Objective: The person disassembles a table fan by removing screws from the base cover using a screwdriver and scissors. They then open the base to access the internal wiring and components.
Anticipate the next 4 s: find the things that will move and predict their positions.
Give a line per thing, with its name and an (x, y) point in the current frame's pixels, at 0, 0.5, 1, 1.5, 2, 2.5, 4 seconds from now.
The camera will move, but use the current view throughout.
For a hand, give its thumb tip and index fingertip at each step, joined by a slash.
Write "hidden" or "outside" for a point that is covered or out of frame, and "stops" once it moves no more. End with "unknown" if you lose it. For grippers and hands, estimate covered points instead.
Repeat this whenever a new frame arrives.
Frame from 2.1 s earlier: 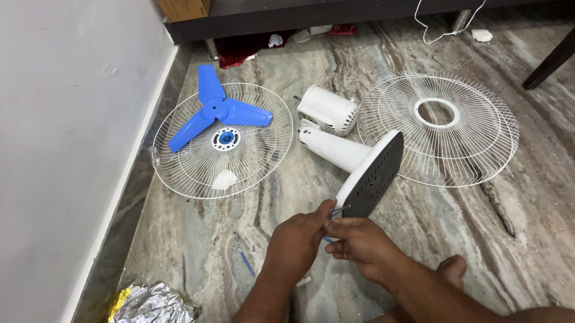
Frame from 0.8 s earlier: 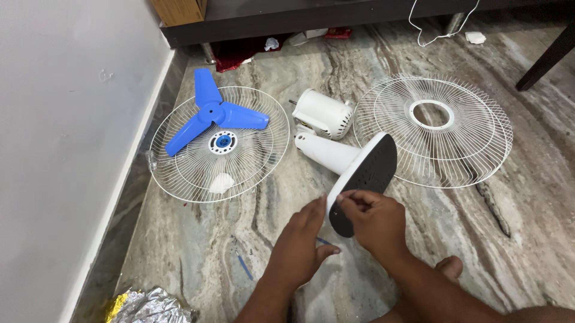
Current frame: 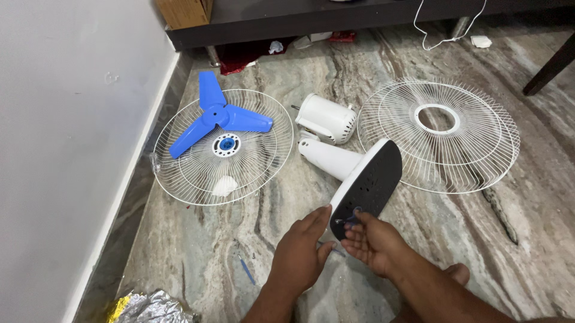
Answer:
small blue-handled scissors: (350, 221) (348, 225) (340, 228) (347, 218) (349, 212) (332, 229) (337, 222)
left hand: (333, 249)/(328, 207) (335, 248)/(330, 207) (338, 259)/(330, 204) (336, 259)/(318, 202) (332, 243)/(329, 239) (325, 235)/(321, 241) (333, 250)/(329, 254)
right hand: (358, 212)/(350, 230) (356, 222)/(344, 238) (335, 241)/(328, 254) (328, 239)/(333, 252) (330, 236)/(336, 249) (346, 226)/(359, 219) (332, 227)/(334, 244)

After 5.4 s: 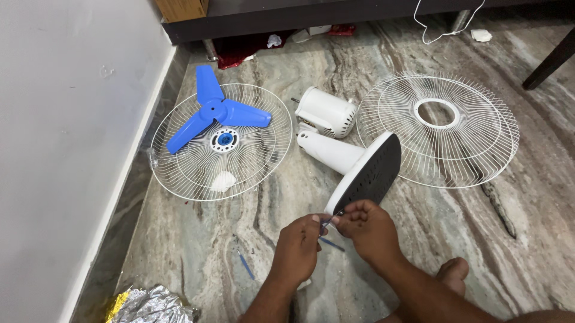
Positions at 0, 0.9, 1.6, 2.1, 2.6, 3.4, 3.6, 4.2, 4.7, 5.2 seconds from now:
white fan body with motor and base: (338, 155) (338, 155) (338, 155) (338, 155) (338, 155) (338, 155) (336, 150) (320, 146) stops
black base cover: (370, 179) (370, 179) (370, 179) (370, 179) (370, 179) (370, 179) (364, 180) (330, 188) (321, 190) (313, 193)
small blue-handled scissors: (329, 223) (330, 239) hidden hidden hidden hidden hidden hidden hidden hidden
left hand: (315, 218)/(329, 220) (318, 237)/(328, 233) (300, 265)/(290, 243) (305, 276)/(300, 270) (310, 263)/(307, 274) (291, 229)/(284, 220) (332, 244)/(312, 206) (291, 214)/(272, 199) (294, 216)/(264, 199) (287, 213)/(260, 203)
right hand: (336, 221)/(345, 213) (338, 239)/(338, 239) (338, 268)/(336, 266) (329, 280)/(325, 268) (313, 265)/(316, 268) (390, 182)/(402, 177) (365, 203)/(360, 208) (372, 186)/(381, 164) (359, 194)/(371, 166) (352, 196)/(366, 175)

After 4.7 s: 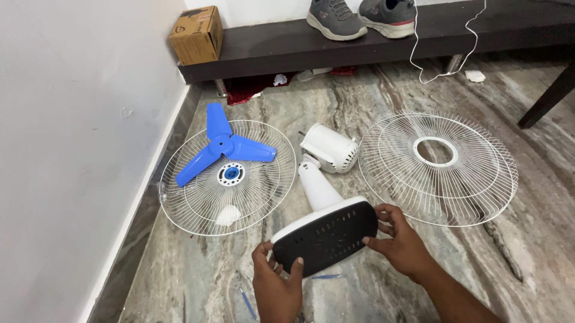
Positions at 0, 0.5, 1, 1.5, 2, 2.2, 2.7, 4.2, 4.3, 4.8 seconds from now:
black base cover: (325, 240) (319, 241) (320, 241) (324, 243) (325, 241) (325, 243) (331, 277) (513, 281) stops
left hand: (300, 260)/(270, 242) (293, 257)/(266, 246) (298, 259)/(266, 239) (298, 261)/(268, 239) (307, 265)/(266, 239) (310, 271)/(262, 234) (278, 293)/(263, 262) outside/(291, 317) outside/(293, 321) outside/(286, 314)
right hand: (364, 238)/(374, 210) (357, 240)/(370, 218) (349, 247)/(364, 213) (358, 246)/(371, 209) (353, 252)/(376, 203) (350, 259)/(375, 205) (377, 272)/(381, 267) (395, 257)/(403, 252) (372, 289)/(373, 281) (351, 322)/(352, 304)

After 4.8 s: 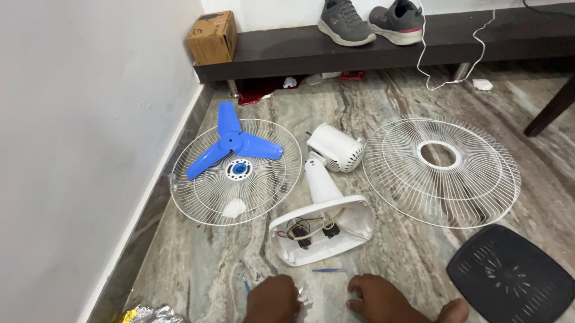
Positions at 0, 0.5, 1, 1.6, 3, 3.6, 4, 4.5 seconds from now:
small blue-handled scissors: hidden (292, 299) (292, 299) (292, 299) (294, 298) (324, 281) stops
thin blue screwdriver tool: (327, 270) (327, 270) (327, 269) (334, 290) (245, 285) stops
small silver metal tool: hidden (233, 284) hidden hidden (227, 306) stops
left hand: (298, 305)/(288, 296) (228, 287)/(221, 279) (253, 290)/(241, 279) (252, 305)/(243, 294) (218, 281)/(216, 281) (290, 265)/(279, 233) (288, 275)/(278, 233) (284, 289)/(273, 253)
right hand: (351, 307)/(352, 291) (348, 305)/(351, 289) (345, 296)/(340, 266) (351, 294)/(350, 290) outside/(307, 315) (367, 246)/(388, 216) (367, 257)/(379, 228) (362, 286)/(367, 264)

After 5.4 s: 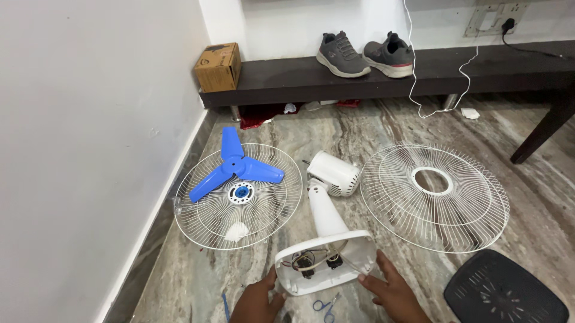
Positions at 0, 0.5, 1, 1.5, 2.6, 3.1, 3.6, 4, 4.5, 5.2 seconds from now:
small blue-handled scissors: (325, 309) (323, 310) hidden hidden (334, 314) (325, 318) (347, 301) (322, 312) (286, 305) (242, 296)
left hand: (284, 296)/(278, 260) outside/(271, 317) (273, 321)/(261, 314) (277, 319)/(263, 310) (316, 315)/(313, 321) (311, 308)/(308, 320) (318, 295)/(312, 300) (325, 314)/(320, 316) (245, 303)/(240, 304) (223, 306)/(214, 308)
right hand: (360, 273)/(381, 256) outside/(329, 317) outside/(333, 319) outside/(347, 319) (333, 317)/(343, 302) outside/(327, 308) (347, 317)/(349, 304) outside outside/(338, 320) outside/(346, 319)

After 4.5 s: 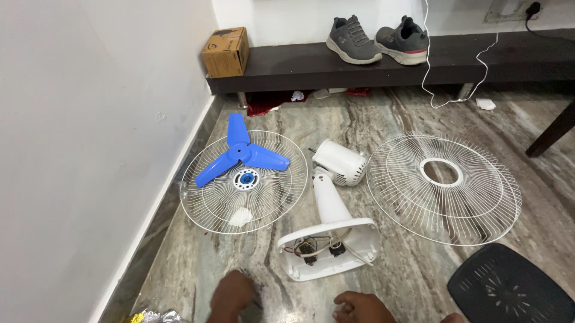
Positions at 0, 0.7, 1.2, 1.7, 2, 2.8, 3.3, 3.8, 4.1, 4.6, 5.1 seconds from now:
small blue-handled scissors: (290, 288) (246, 278) stops
thin blue screwdriver tool: hidden hidden (281, 283) (348, 291) (346, 286) (345, 267) (345, 268) (345, 265) (348, 264) (347, 268) (350, 269)
left hand: (249, 284)/(244, 286) (228, 287)/(219, 289) (278, 304)/(276, 299) (324, 287)/(332, 297) (329, 292)/(330, 299) (294, 261)/(276, 262) (291, 252)/(279, 234) (282, 258)/(290, 238) (282, 259)/(293, 241) (282, 262)/(292, 244) (283, 264)/(294, 247)
right hand: (337, 317)/(339, 305) (340, 315)/(347, 305) (336, 297)/(336, 291) (362, 278)/(360, 283) (358, 276)/(356, 281) (350, 283)/(346, 284) (349, 283)/(345, 286) (349, 279)/(352, 288) (353, 277)/(355, 276) (353, 282)/(352, 285) (353, 282)/(358, 286)

